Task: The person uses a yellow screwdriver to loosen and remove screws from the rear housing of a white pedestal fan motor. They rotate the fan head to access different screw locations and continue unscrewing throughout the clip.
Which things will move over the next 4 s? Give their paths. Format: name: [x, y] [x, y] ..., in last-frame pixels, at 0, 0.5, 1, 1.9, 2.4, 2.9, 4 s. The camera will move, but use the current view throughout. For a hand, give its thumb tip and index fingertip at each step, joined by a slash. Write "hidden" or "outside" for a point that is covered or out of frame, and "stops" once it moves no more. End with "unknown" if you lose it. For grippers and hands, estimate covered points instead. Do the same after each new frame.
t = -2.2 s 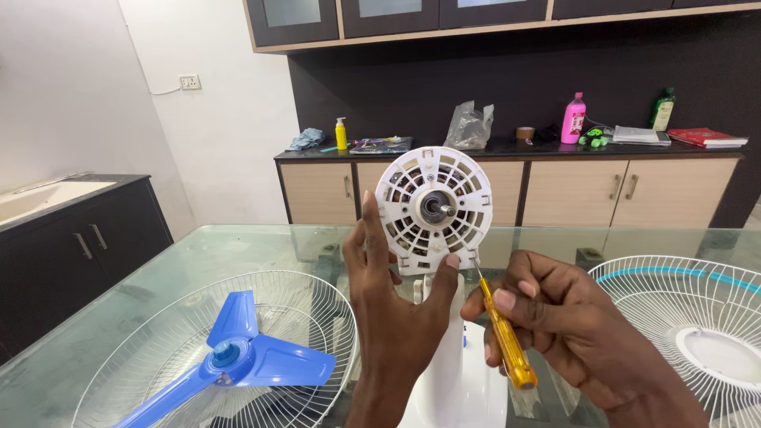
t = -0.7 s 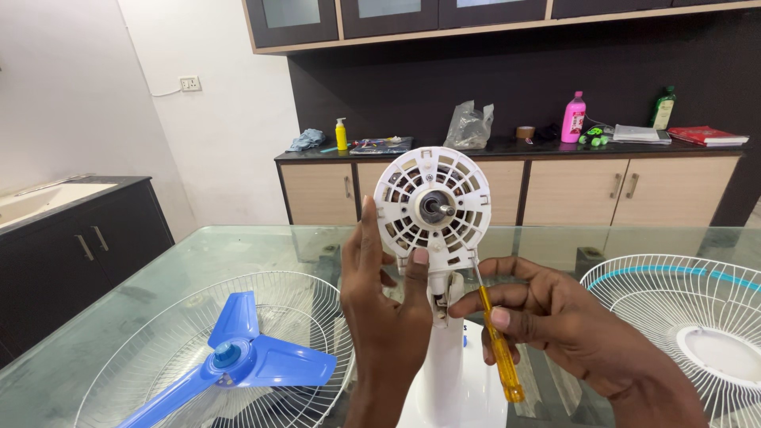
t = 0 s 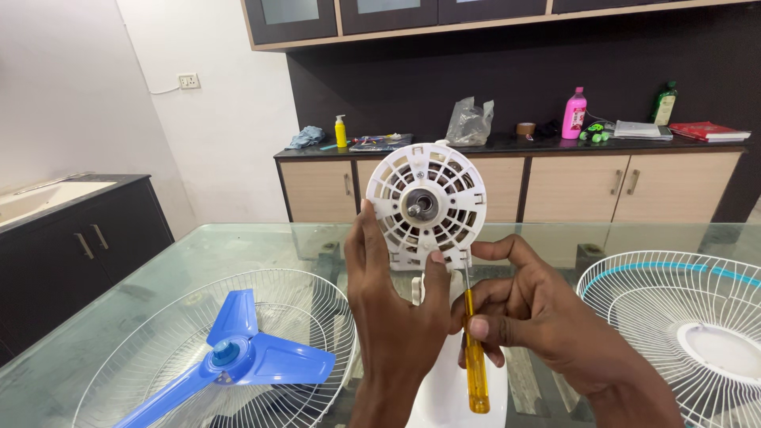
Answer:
yellow screwdriver: [473, 339] [478, 340] [481, 341] [480, 349] [490, 348] [539, 338] [506, 254]
white fan motor head: [426, 206] [426, 207] [427, 205] [423, 206] [425, 207] [443, 203] [474, 201]
left hand: [434, 258]/[365, 207] [449, 267]/[361, 206] [455, 262]/[362, 205] [479, 266]/[364, 191] [469, 262]/[362, 185] [465, 264]/[385, 178] [416, 273]/[388, 177]
right hand: [472, 318]/[470, 259] [474, 318]/[469, 263] [477, 322]/[467, 260] [472, 324]/[465, 269] [477, 324]/[464, 257] [510, 317]/[509, 283] [507, 277]/[496, 259]

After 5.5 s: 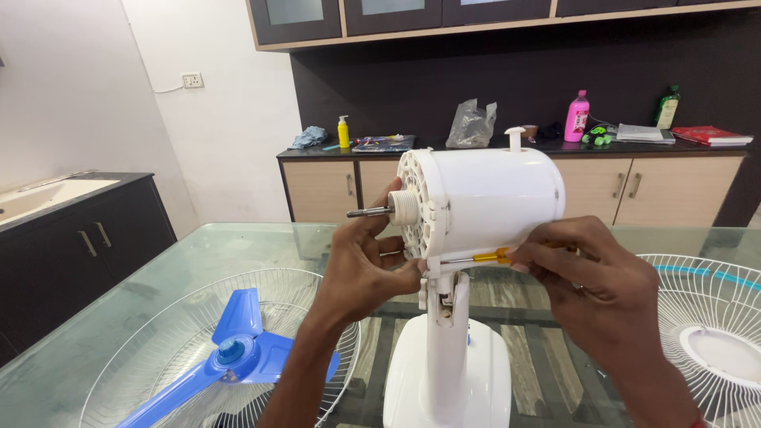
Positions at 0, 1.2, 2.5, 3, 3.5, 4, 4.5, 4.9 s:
yellow screwdriver: [504, 256] [502, 261] [558, 249] [568, 235] [562, 229] [563, 251] [538, 263] [540, 237]
white fan motor head: [478, 204] [484, 206] [442, 210] stops
left hand: [420, 271]/[396, 184] [420, 271]/[402, 184] [436, 257]/[363, 176] [478, 229]/[396, 140] [482, 217]/[436, 145] [479, 221]/[446, 148] stops
right hand: [522, 268]/[515, 254] [515, 274]/[509, 252] [567, 266]/[573, 244] [593, 250]/[602, 225] [585, 245]/[601, 225] [558, 251]/[593, 235] [521, 274]/[554, 248] [516, 244]/[548, 220]

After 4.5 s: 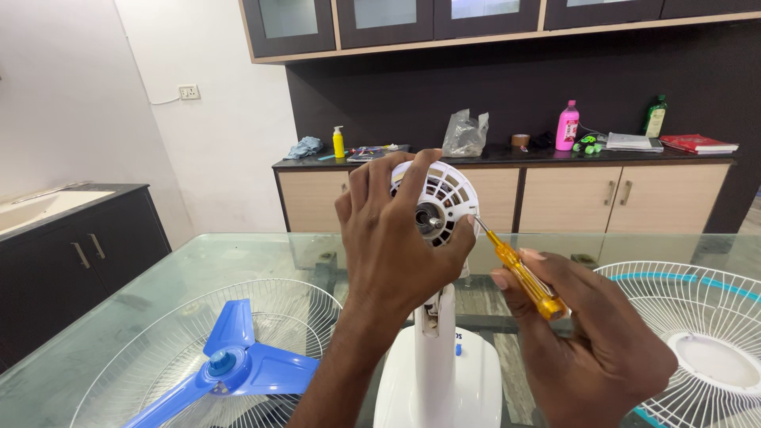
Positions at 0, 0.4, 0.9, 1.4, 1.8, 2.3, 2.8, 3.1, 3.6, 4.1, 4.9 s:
yellow screwdriver: [518, 269] [519, 244] [501, 283] [507, 275] [497, 283] [495, 282] [490, 286] stops
left hand: [463, 227]/[431, 157] [462, 223]/[428, 155] [466, 223]/[429, 154] [466, 224]/[430, 154] [463, 225]/[428, 157] [459, 228]/[427, 155] [460, 225]/[427, 153] [469, 223]/[425, 157] [466, 225]/[426, 159] [466, 234]/[416, 173] [471, 212]/[375, 150]
right hand: [503, 281]/[533, 254] [497, 251]/[526, 227] [490, 286]/[512, 296] [493, 270]/[516, 267] [486, 289]/[508, 310] [486, 290]/[501, 293] [475, 295]/[489, 290] [472, 296]/[487, 290] [468, 296]/[483, 291] [468, 301]/[482, 295] [465, 302]/[482, 303]

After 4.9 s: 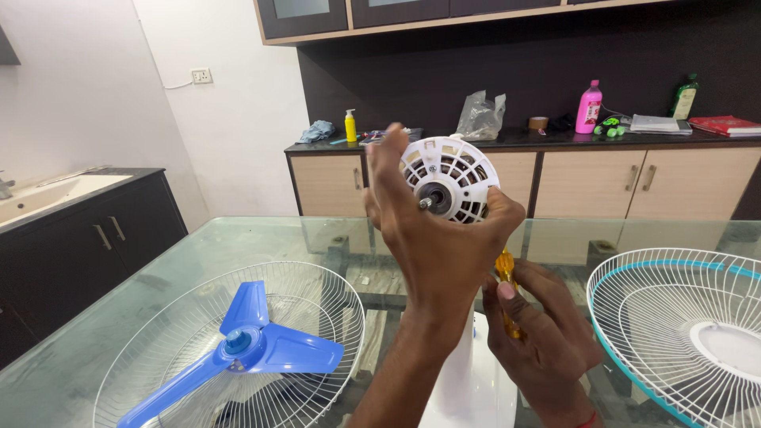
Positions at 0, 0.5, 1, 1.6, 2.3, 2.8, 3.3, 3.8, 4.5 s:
yellow screwdriver: [505, 271] [539, 266] [574, 260] [529, 250] [514, 263] [521, 267] [538, 243] [543, 239] [512, 265]
left hand: [493, 190]/[394, 125] [491, 197]/[383, 139] [478, 211]/[426, 130] [483, 209]/[458, 130] [480, 200]/[453, 129] stops
right hand: [484, 284]/[503, 285] [464, 303]/[495, 300] [571, 265]/[590, 270] [518, 274]/[511, 256] [518, 242]/[495, 264] [526, 243]/[504, 269] [533, 208]/[514, 238] [534, 214]/[524, 234] [509, 249]/[499, 247]

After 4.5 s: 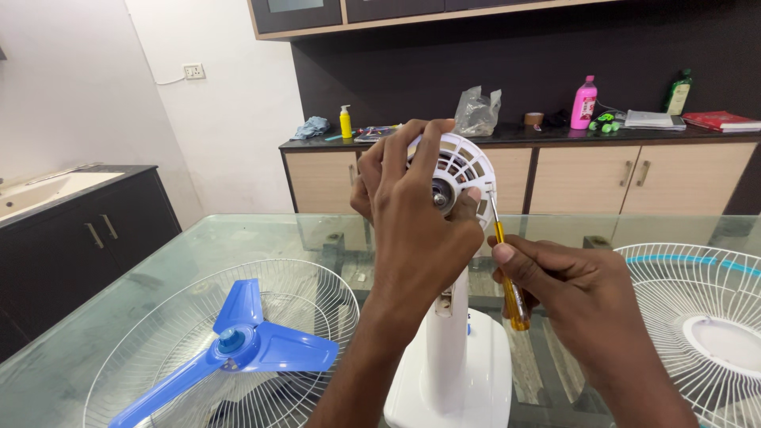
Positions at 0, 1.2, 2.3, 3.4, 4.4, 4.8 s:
yellow screwdriver: [505, 264] [496, 274] [483, 265] [481, 277] [502, 275] [498, 263]
left hand: [474, 202]/[450, 130] [484, 196]/[408, 111] [468, 193]/[385, 118] [466, 201]/[421, 170] [469, 201]/[435, 140] [464, 192]/[439, 121]
right hand: [503, 248]/[493, 246] [491, 260]/[486, 241] [475, 265]/[476, 244] [468, 271]/[470, 249] [492, 240]/[484, 258] [500, 226]/[483, 234]

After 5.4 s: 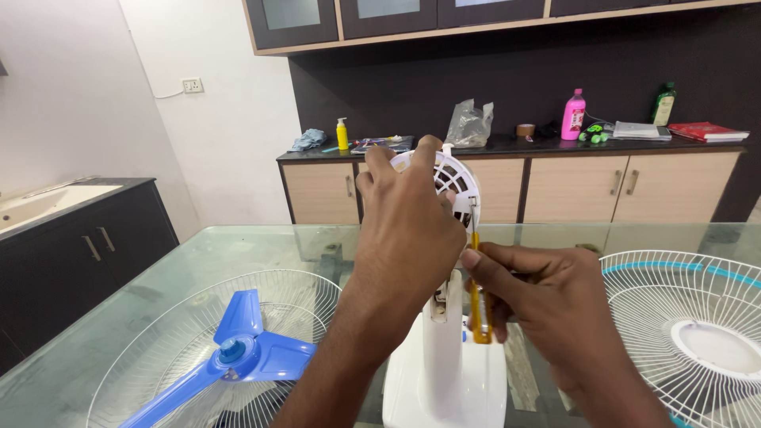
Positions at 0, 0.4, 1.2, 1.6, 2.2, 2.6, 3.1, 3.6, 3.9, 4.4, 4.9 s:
yellow screwdriver: [478, 278] [489, 284] [486, 285] [493, 284] [516, 245] [518, 231] [510, 209] [504, 201] [500, 202] [493, 201] [486, 207]
white fan motor head: [428, 206] [431, 205] [429, 203] [430, 205] [454, 201] [466, 203] [478, 205] stops
left hand: [450, 205]/[430, 137] [462, 199]/[426, 143] [473, 207]/[425, 141] [478, 207]/[424, 145] [467, 217]/[425, 143] [440, 222]/[423, 151] [418, 223]/[422, 152] stops
right hand: [470, 258]/[464, 263] [475, 259]/[470, 254] [477, 265]/[470, 252] [484, 264]/[478, 260] [518, 255]/[508, 249] [512, 239]/[507, 228] [519, 218]/[513, 194] [511, 207]/[505, 186] [509, 214]/[504, 196] [500, 204]/[497, 194] [502, 208]/[492, 200]

